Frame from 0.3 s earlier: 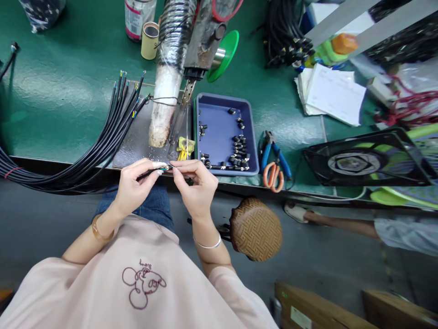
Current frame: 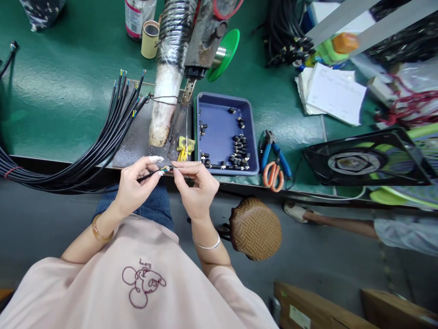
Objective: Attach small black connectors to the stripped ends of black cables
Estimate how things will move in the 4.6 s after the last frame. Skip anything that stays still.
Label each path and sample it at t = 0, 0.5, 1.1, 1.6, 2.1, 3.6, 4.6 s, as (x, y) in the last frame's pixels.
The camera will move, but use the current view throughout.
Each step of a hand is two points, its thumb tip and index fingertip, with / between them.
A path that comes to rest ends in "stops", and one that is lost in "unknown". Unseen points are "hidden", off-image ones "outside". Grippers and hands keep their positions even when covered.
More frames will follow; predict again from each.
black cable with stripped end: (146, 176) (146, 175) (147, 167) (147, 165) (149, 163) (150, 173) (144, 183)
small black connector: (172, 167) (172, 165) (173, 156) (173, 154) (173, 153) (174, 164) (164, 180)
left hand: (159, 173)/(163, 164) (159, 171)/(162, 164) (161, 160)/(165, 163) (162, 158)/(166, 161) (163, 159)/(166, 161) (161, 168)/(164, 172) (162, 181)/(160, 182)
right hand: (175, 170)/(174, 174) (174, 168)/(173, 172) (174, 163)/(173, 169) (174, 161)/(174, 166) (173, 162)/(171, 165) (187, 167)/(186, 169) (163, 182)/(162, 178)

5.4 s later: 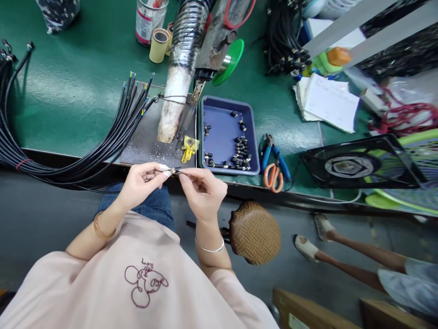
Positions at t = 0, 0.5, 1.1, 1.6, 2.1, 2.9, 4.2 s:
black cable with stripped end: (152, 175) (152, 176) (154, 168) (157, 161) (156, 160) (156, 162) (154, 176)
small black connector: (176, 171) (174, 170) (177, 160) (179, 152) (179, 152) (180, 155) (176, 171)
left hand: (174, 176)/(169, 176) (175, 175)/(169, 175) (171, 165)/(169, 169) (174, 155)/(169, 162) (172, 154)/(168, 161) (173, 159)/(167, 165) (178, 176)/(172, 178)
right hand: (180, 174)/(178, 174) (176, 174)/(176, 177) (180, 169)/(179, 171) (182, 159)/(181, 166) (181, 159)/(180, 164) (180, 163)/(180, 169) (175, 173)/(172, 177)

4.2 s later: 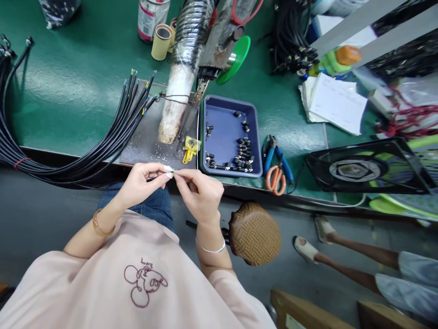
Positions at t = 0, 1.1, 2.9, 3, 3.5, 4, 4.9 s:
black cable with stripped end: (153, 177) (155, 163) hidden hidden hidden hidden hidden
small black connector: (176, 172) (180, 156) hidden hidden hidden hidden hidden
thin silver solder wire: hidden hidden (305, 99) (265, 113) (235, 102) (223, 103) (257, 106)
left hand: (178, 177)/(172, 179) (176, 161)/(170, 164) (150, 202)/(153, 199) (150, 205)/(152, 202) (132, 207)/(136, 210) (135, 137)/(129, 125) (133, 120)/(128, 119)
right hand: (175, 174)/(172, 178) (182, 165)/(180, 169) (232, 165)/(232, 164) (221, 141)/(221, 148) (205, 115)/(200, 118) (234, 123)/(225, 126) (255, 118)/(241, 121)

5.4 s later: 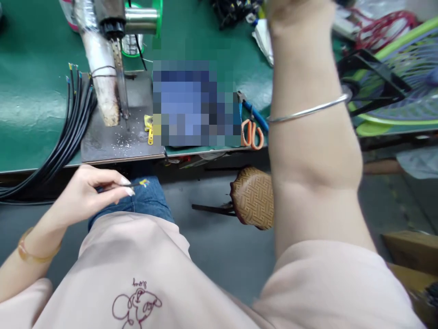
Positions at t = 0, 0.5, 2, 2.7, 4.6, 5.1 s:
black cable with stripped end: (113, 186) (117, 172) (132, 172) (114, 169) (115, 174) (115, 174)
thin silver solder wire: (168, 86) (164, 106) (164, 106) (164, 106) hidden hidden
left hand: (129, 189)/(123, 194) (134, 168)/(132, 173) (141, 166)/(144, 168) (132, 161)/(128, 171) (134, 168)/(128, 174) (135, 169)/(127, 172)

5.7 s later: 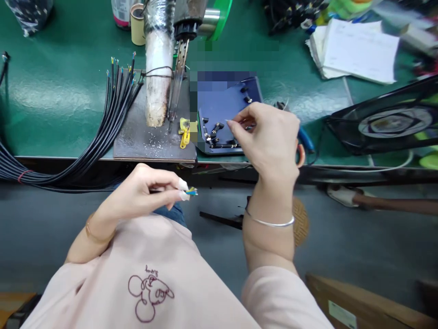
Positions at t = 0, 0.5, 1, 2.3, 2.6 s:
black cable with stripped end: (163, 189) (140, 161) (150, 168) (129, 160) (129, 160)
thin silver solder wire: (227, 123) (232, 112) (233, 155) stops
left hand: (189, 191)/(182, 199) (157, 156)/(148, 159) (177, 171)/(169, 164) (148, 159)/(143, 160) (149, 159)/(145, 160)
right hand: (221, 121)/(233, 128) (227, 118)/(238, 126) (180, 165)/(181, 170) (151, 185)/(149, 185) (143, 176)/(143, 175)

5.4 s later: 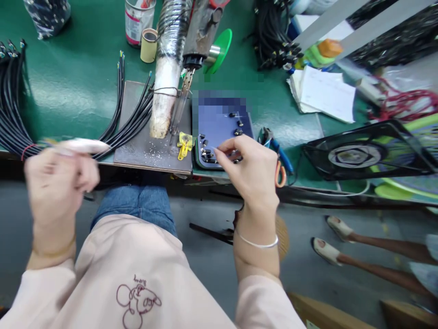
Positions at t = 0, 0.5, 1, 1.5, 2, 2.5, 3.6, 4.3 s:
black cable with stripped end: (58, 146) (144, 167) (154, 167) (154, 162) (155, 156) (155, 153) (154, 167) (156, 173)
small black connector: hidden hidden (186, 160) (175, 156) (176, 151) (176, 148) (176, 160) (175, 167)
left hand: (79, 145)/(92, 154) (168, 166)/(159, 167) (179, 161)/(169, 173) (179, 155)/(168, 168) (178, 148)/(167, 161) (178, 144)/(167, 159) (178, 165)/(167, 167) (180, 169)/(167, 178)
right hand: (217, 151)/(220, 158) (211, 142)/(215, 145) (186, 168)/(185, 169) (177, 167)/(179, 173) (178, 161)/(177, 164) (178, 156)/(175, 163) (181, 164)/(180, 168) (178, 172)/(177, 176)

